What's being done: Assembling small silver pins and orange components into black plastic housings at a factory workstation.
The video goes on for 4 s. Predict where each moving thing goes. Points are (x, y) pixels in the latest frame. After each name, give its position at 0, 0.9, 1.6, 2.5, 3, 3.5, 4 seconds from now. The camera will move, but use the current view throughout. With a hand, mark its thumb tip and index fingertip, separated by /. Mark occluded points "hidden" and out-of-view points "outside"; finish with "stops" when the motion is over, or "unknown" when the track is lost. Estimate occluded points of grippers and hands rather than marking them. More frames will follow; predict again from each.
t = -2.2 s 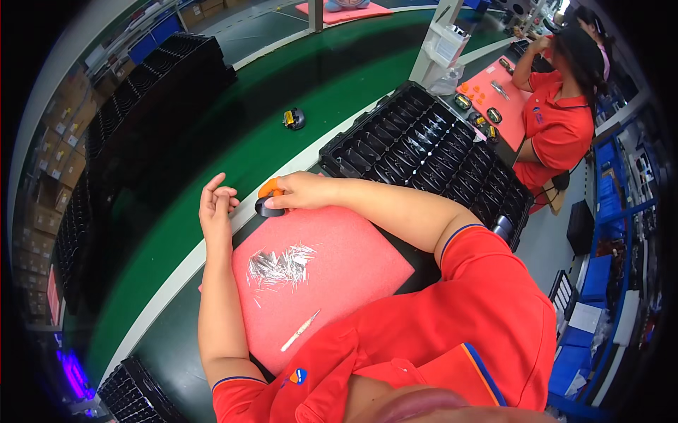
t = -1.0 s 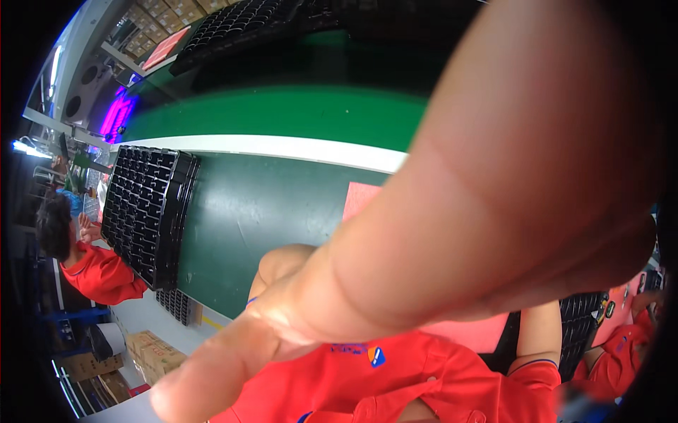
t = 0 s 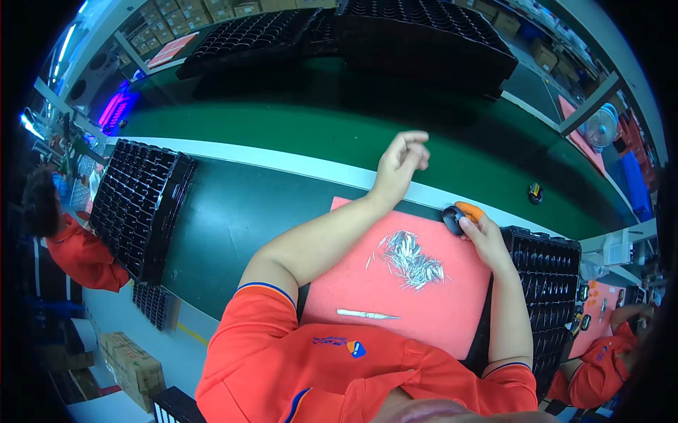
left hand: (419, 146)/(425, 138) (408, 140)/(416, 140) (407, 139)/(415, 140) (407, 139)/(417, 141) (407, 139)/(417, 140) (411, 139)/(421, 140) (400, 136)/(411, 136)

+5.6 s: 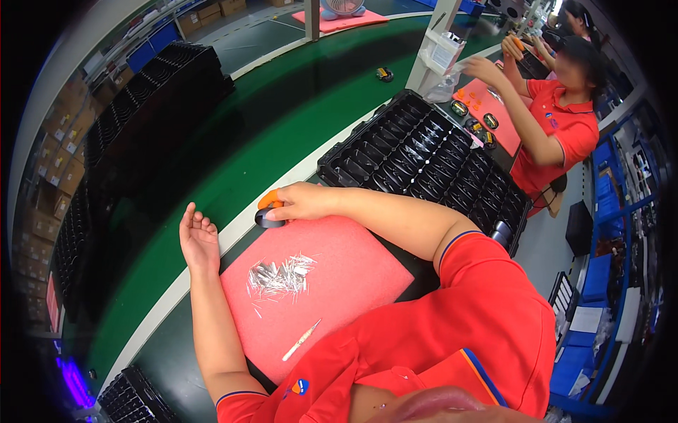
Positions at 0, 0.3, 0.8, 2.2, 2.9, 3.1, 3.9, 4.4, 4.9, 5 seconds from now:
dark glossy oval case shell: (269, 218) (269, 219) (268, 218) (267, 219) (278, 213) (277, 212) (280, 210) stops
left hand: (185, 214)/(193, 204) (186, 215)/(193, 204) (188, 214)/(194, 204) (187, 215)/(193, 204) (193, 209)/(198, 203) (192, 208)/(198, 201) (193, 372)/(221, 356) outside/(202, 420) outside outside
right hand: (268, 219)/(266, 207) (270, 219)/(272, 208) (268, 218)/(274, 210) (269, 219)/(264, 206) (280, 205)/(271, 200) (277, 205)/(269, 199) (282, 183)/(281, 188) (283, 201)/(276, 195) stops

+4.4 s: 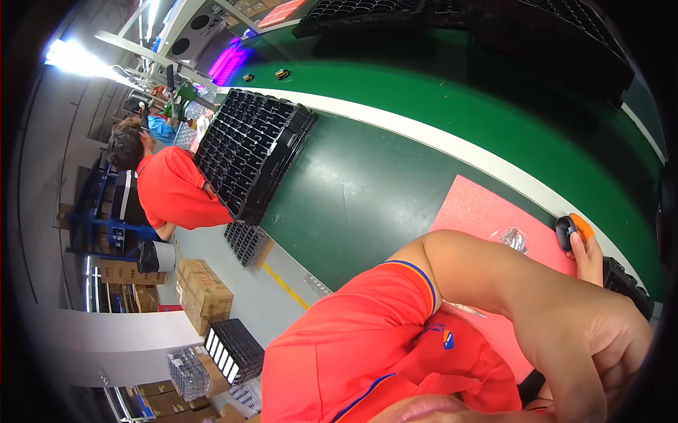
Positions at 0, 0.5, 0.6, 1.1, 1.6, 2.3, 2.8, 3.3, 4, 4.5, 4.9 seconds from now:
black insert with yellow battery: (282, 74) (282, 74) (282, 74) (282, 74) (282, 74) (282, 74) (282, 74) (282, 74) (282, 74) (282, 74) (335, 59)

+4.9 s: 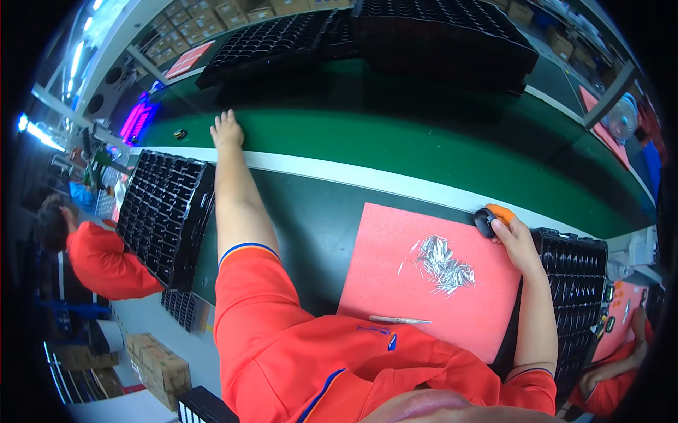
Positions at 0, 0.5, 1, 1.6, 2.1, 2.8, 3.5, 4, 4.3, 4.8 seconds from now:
dark glossy oval case shell: (485, 222) (503, 215) (534, 201) (524, 205) (523, 207) (521, 196) (484, 179) (508, 186) stops
black insert with yellow battery: (260, 107) (287, 91) (514, 202) (517, 212) (519, 211) (515, 194) (478, 178) (502, 185) stops
left hand: (231, 123)/(229, 107) (293, 90)/(288, 85) (481, 185)/(480, 173) (489, 198)/(492, 190) (489, 199)/(489, 185) (478, 173)/(470, 150) (447, 150)/(439, 136) (445, 141)/(443, 132) (449, 143)/(448, 135) (458, 146)/(457, 138)
right hand: (495, 221)/(489, 209) (497, 211)/(492, 200) (517, 201)/(519, 186) (503, 209)/(514, 191) (498, 210)/(510, 196) (500, 209)/(503, 198) (448, 242)/(452, 234) (447, 244)/(452, 236) (452, 246)/(455, 237) (476, 236)/(471, 225)

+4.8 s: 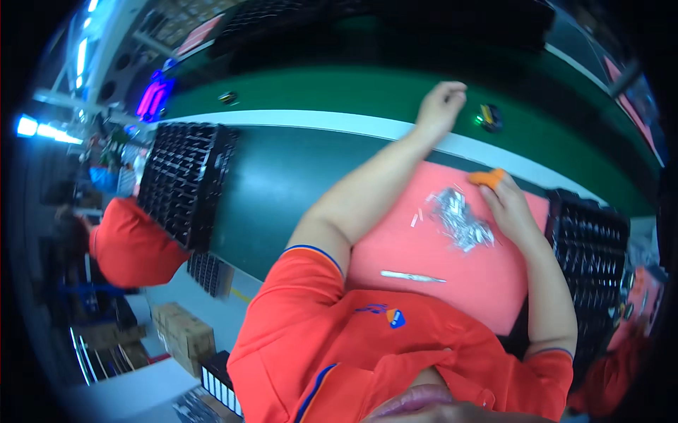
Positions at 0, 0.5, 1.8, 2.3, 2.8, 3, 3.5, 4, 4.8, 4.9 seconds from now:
black insert with yellow battery: (228, 97) (228, 97) (429, 81) (502, 135) (508, 145) (505, 143) (493, 132) (489, 135) (508, 145) (508, 145)
dark glossy oval case shell: hidden hidden hidden hidden hidden (598, 251) (520, 161) (507, 156) (517, 143) (517, 143)
left hand: (463, 95)/(463, 88) (400, 58)/(396, 48) (428, 74)/(437, 79) (464, 109)/(475, 112) (474, 118)/(484, 119) (472, 117)/(482, 119) (490, 135)/(492, 120) (493, 148)/(488, 122) (495, 140)/(499, 131) (495, 140)/(500, 132)
right hand: (485, 189)/(479, 177) (485, 190)/(479, 175) (473, 199)/(470, 175) (556, 234)/(562, 215) (582, 256)/(591, 257) (587, 251)/(602, 249) (507, 171)/(530, 146) (517, 153)/(506, 149) (513, 155)/(524, 144) (512, 156)/(524, 143)

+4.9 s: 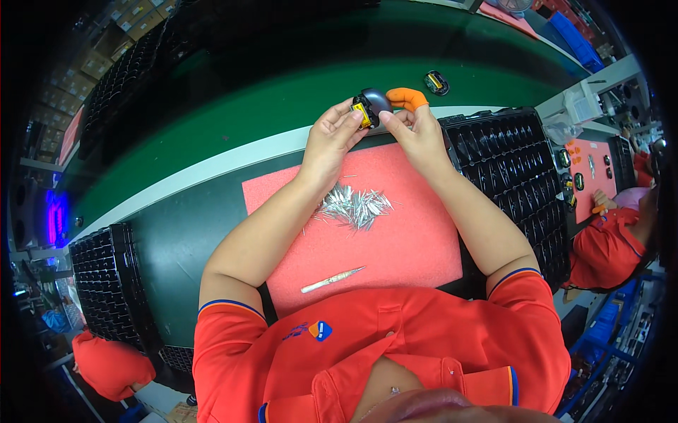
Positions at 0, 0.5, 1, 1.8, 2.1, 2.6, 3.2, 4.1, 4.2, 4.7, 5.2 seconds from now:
black insert with yellow battery: (363, 112) (364, 109) (368, 110) (328, 101) (317, 99) (362, 92) stops
dark glossy oval case shell: (377, 103) (380, 100) (380, 102) (337, 99) (326, 99) (372, 91) stops
dark glossy oval case shell: hidden hidden hidden hidden hidden hidden hidden (389, 110) (372, 110) (363, 117) (366, 114)
left hand: (358, 110)/(361, 99) (356, 109)/(360, 100) (356, 111)/(356, 100) (326, 99)/(305, 78) (310, 89)/(292, 76) (298, 81)/(293, 72) (303, 82)/(300, 73) (337, 95)/(337, 84) (350, 105)/(351, 91) (354, 117)/(352, 97) (357, 114)/(352, 97)
right hand: (384, 116)/(392, 97) (382, 117)/(398, 98) (379, 122)/(394, 103) (377, 121)/(376, 107) (365, 149)/(375, 144) (362, 149)/(368, 140) (499, 156)/(506, 148) (386, 123)/(398, 92) (368, 125)/(378, 91) (379, 98)/(366, 100) (376, 102)/(368, 105)

